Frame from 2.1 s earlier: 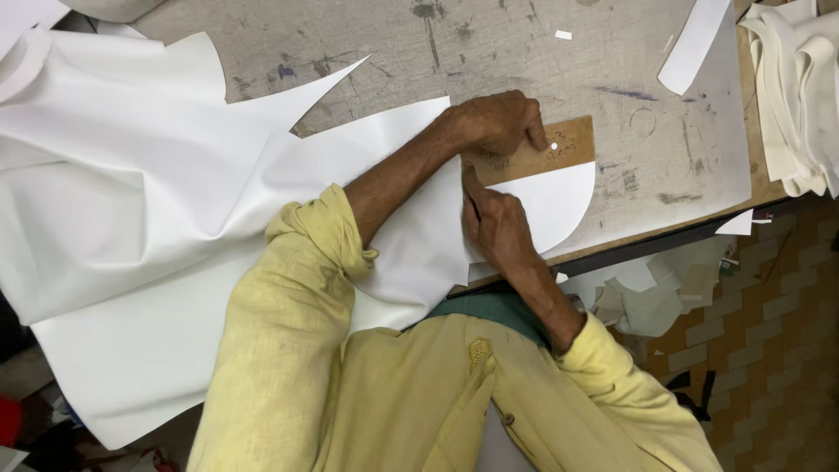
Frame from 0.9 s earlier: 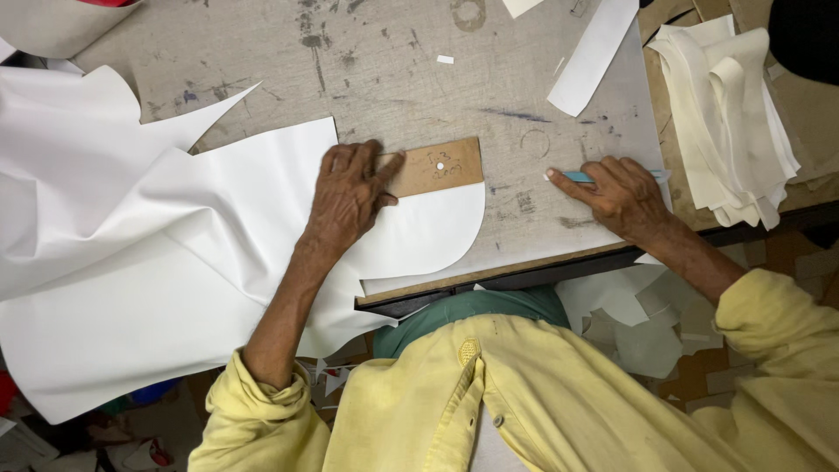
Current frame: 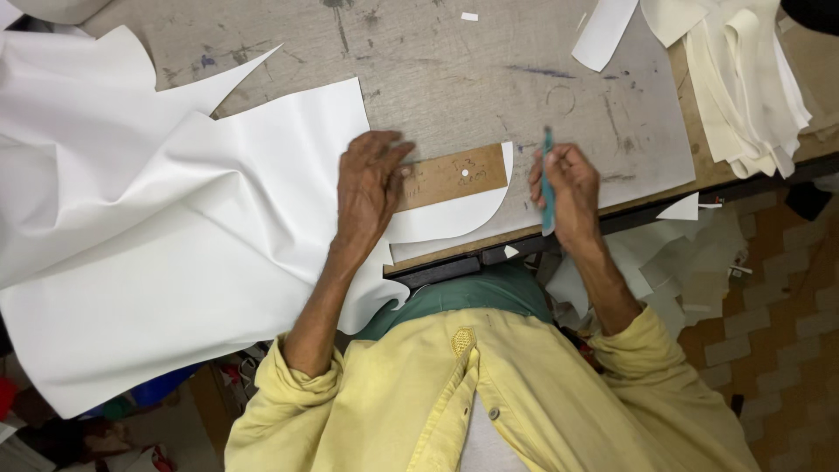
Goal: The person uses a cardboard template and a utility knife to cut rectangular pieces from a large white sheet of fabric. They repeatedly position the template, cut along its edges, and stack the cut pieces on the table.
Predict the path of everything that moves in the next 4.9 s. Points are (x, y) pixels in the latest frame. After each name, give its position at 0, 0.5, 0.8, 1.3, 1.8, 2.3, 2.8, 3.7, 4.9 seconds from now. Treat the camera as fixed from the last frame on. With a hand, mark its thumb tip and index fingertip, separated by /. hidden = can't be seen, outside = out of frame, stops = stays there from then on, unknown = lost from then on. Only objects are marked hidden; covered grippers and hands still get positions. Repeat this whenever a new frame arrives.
brown cardboard template: (446, 177) (449, 182) (442, 181) (441, 180) (434, 178) (448, 177) (454, 168) (445, 163) (476, 166)
teal utility knife: (547, 184) (528, 186) (528, 189) (545, 190) (514, 175) (556, 222) (448, 141) (567, 177) (409, 201)
left hand: (388, 173)/(403, 150) (396, 220)/(392, 184) (392, 219)/(394, 190) (401, 216)/(408, 188) (464, 203)/(492, 171) (459, 213)/(467, 189) (450, 230)/(439, 193) (456, 202)/(447, 172) (453, 174)/(488, 169)
right hand: (548, 153)/(538, 158) (508, 195)/(515, 170) (505, 196)/(510, 174) (536, 178)/(530, 158) (506, 164)/(506, 145) (543, 215)/(535, 198) (414, 154)/(397, 153) (556, 153)/(555, 137) (400, 190)/(402, 193)

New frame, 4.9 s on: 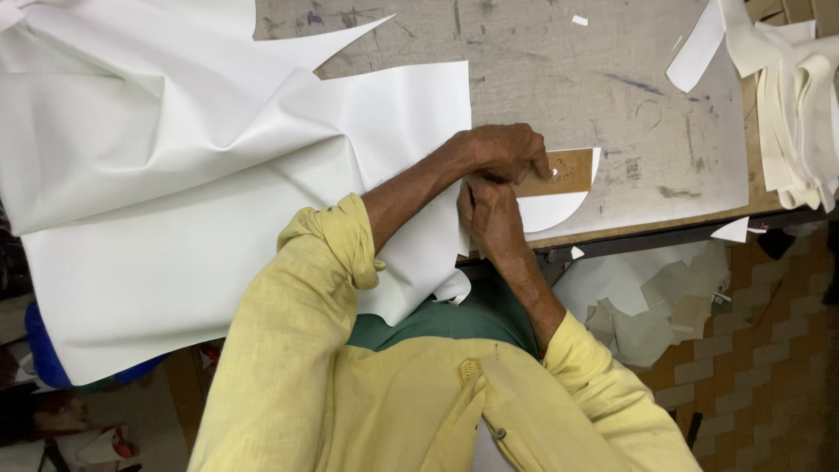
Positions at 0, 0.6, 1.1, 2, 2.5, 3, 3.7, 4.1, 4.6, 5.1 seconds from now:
brown cardboard template: (535, 174) (532, 177) (526, 174) (507, 54) stops
teal utility knife: (472, 199) (535, 197) (584, 195) (672, 106) (708, 6) (686, 8) (789, 53) (764, 65) (739, 48) (705, 100)
white rectangular fabric piece: (696, 47) (696, 47) (696, 47) (696, 47) (696, 47) (696, 47) (696, 47) (696, 47) (696, 47) (729, 7)
white rectangular fabric piece: (743, 31) (743, 31) (743, 31) (743, 31) outside outside (757, 28) (727, 44) outside outside
left hand: (512, 179)/(546, 178) (511, 176)/(539, 182) (503, 185)/(517, 176) (559, 119)/(548, 104) outside outside outside outside outside (650, 83)/(658, 17)
right hand: (465, 187)/(465, 190) (498, 236)/(475, 204) (586, 204)/(555, 191) (646, 128)/(653, 91) (655, 31)/(687, 10) (661, 26)/(667, 28) (758, 31)/(749, 42) (734, 45)/(729, 55) (696, 35)/(687, 29) (669, 107)/(678, 85)

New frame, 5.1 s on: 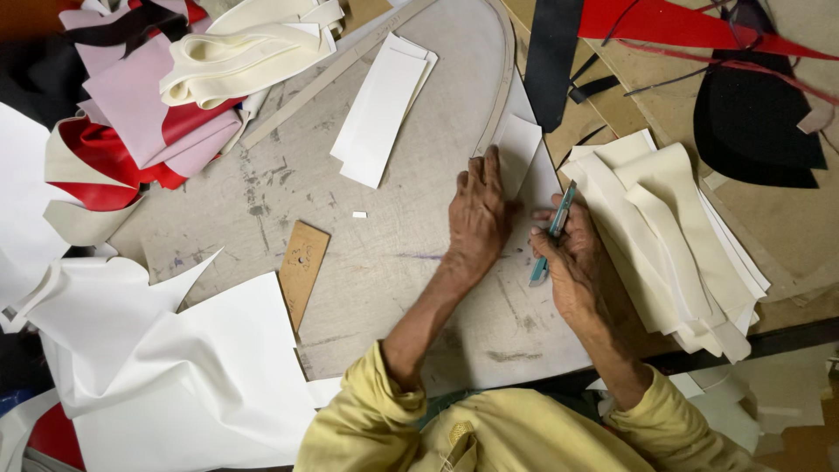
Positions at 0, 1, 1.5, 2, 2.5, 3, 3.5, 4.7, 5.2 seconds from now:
brown cardboard template: (300, 273) (300, 273) (304, 255) (264, 288) (244, 432) (173, 456) (262, 426) (492, 254) (492, 254)
teal utility knife: (554, 231) (556, 173) (557, 185) (559, 198) stops
large white fabric sheet: (177, 367) (177, 367) (177, 367) (177, 367) (177, 367) (178, 386) (160, 398) (171, 407) (172, 394)
white rectangular fabric piece: (511, 157) (378, 108) (332, 177) stops
left hand: (519, 201)/(490, 148) (359, 188)/(352, 179) (335, 246)/(293, 226) (228, 260)/(243, 256) (231, 398)/(239, 390) (167, 422)/(173, 418) (246, 406)/(248, 402) (151, 462)/(173, 435) outside/(122, 442)
right hand: (533, 233)/(553, 197) (559, 192)/(565, 159) (508, 192)/(527, 141) (511, 213)/(520, 161) (461, 321)/(471, 293) (428, 377)/(436, 366) (366, 422)/(366, 395) (345, 324)/(360, 285) (356, 378)/(363, 376)

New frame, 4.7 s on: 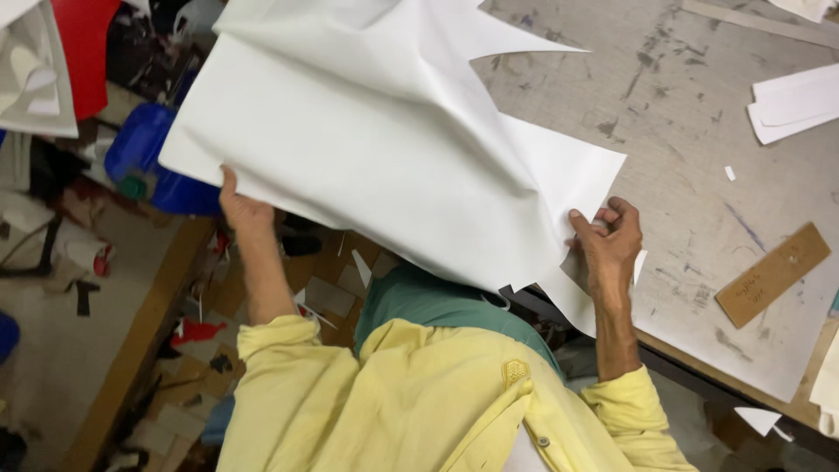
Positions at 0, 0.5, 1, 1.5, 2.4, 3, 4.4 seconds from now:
large white fabric sheet: (380, 131) (390, 120) outside (439, 129) (354, 198) (347, 116) (429, 148)
left hand: (222, 152)/(235, 150) (160, 106)/(195, 105) outside outside (377, 170)/(310, 110) outside unknown
right hand: (575, 216)/(610, 200) (524, 262)/(513, 266) outside (817, 140)/(784, 144) (416, 368)/(400, 357) (425, 327)/(423, 311) (598, 410)/(598, 398)

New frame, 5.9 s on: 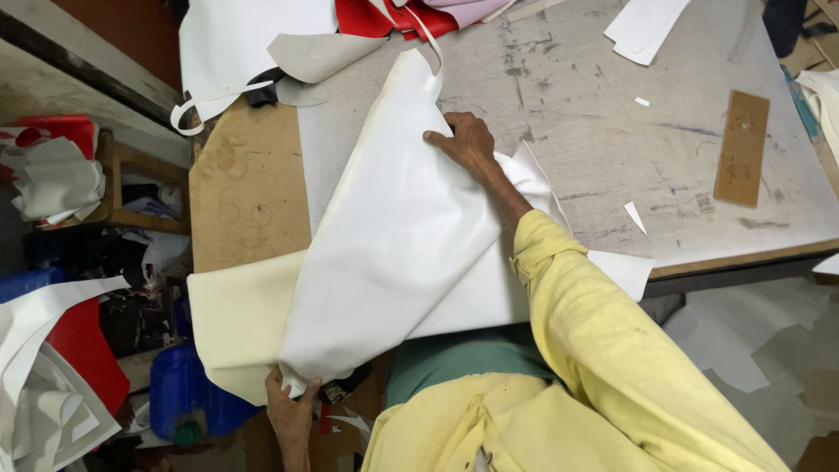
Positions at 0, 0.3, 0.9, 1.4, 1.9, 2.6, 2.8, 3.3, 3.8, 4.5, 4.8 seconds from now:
brown cardboard template: (742, 148) (742, 148) (742, 148) (742, 148) (742, 148) (742, 148) (741, 140) (715, 145) (513, 185) (531, 172) (537, 175)
teal utility knife: (802, 108) (802, 108) (802, 108) (802, 108) (802, 108) (802, 108) (785, 91) (769, 105) (825, 79) (674, 211) (629, 241)
large white fabric sheet: (387, 249) (401, 254) (505, 317) (401, 228) (387, 233) stops
left hand: (319, 375)/(278, 364) (279, 378)/(274, 376) (153, 228)/(137, 223) (266, 137)/(230, 108) (453, 189)/(415, 161) (710, 169)/(693, 143) (736, 201)/(738, 134) (663, 183)/(671, 159) (489, 213)/(477, 196) (528, 198)/(517, 173) (535, 198)/(525, 172)
right hand: (426, 137)/(439, 133) (457, 145)/(453, 138) (706, 327)/(705, 270) (562, 169)/(590, 126) (678, 157)/(739, 131) (800, 155)/(808, 132) (778, 125)/(787, 93) (766, 131)/(781, 125) (823, 102)/(818, 91) (664, 207)/(660, 203) (618, 234)/(616, 228)

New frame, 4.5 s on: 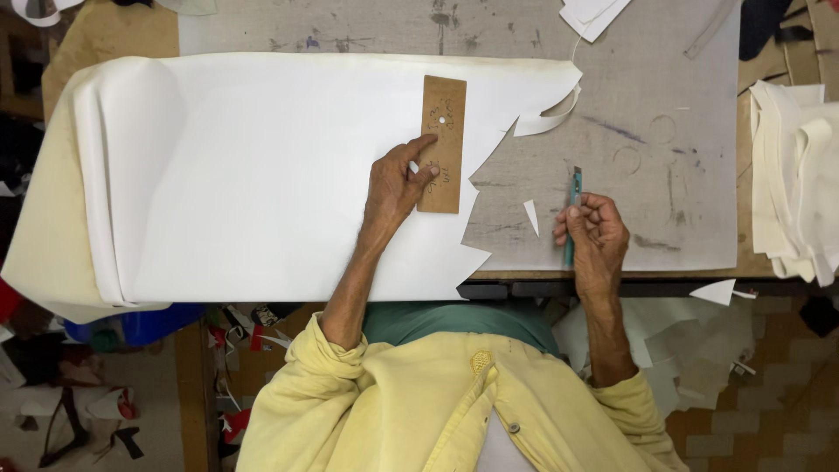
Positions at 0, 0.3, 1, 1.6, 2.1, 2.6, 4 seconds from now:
brown cardboard template: (442, 144) (447, 149) (450, 158) (418, 110) (451, 102) stops
teal utility knife: (572, 218) (519, 241) (474, 224) (562, 118) (531, 126) (533, 122) (522, 143)
left hand: (438, 171)/(433, 140) (446, 173)/(442, 141) (438, 123)/(436, 88) (364, 118)/(359, 102) (395, 126)/(383, 101) (398, 139)/(396, 116) (476, 137)/(499, 116)
right hand: (571, 208)/(571, 202) (519, 228)/(522, 220) (463, 231)/(476, 208) (543, 131)/(564, 119) (511, 147)/(523, 123) (511, 142)/(521, 123) (519, 152)/(521, 142)

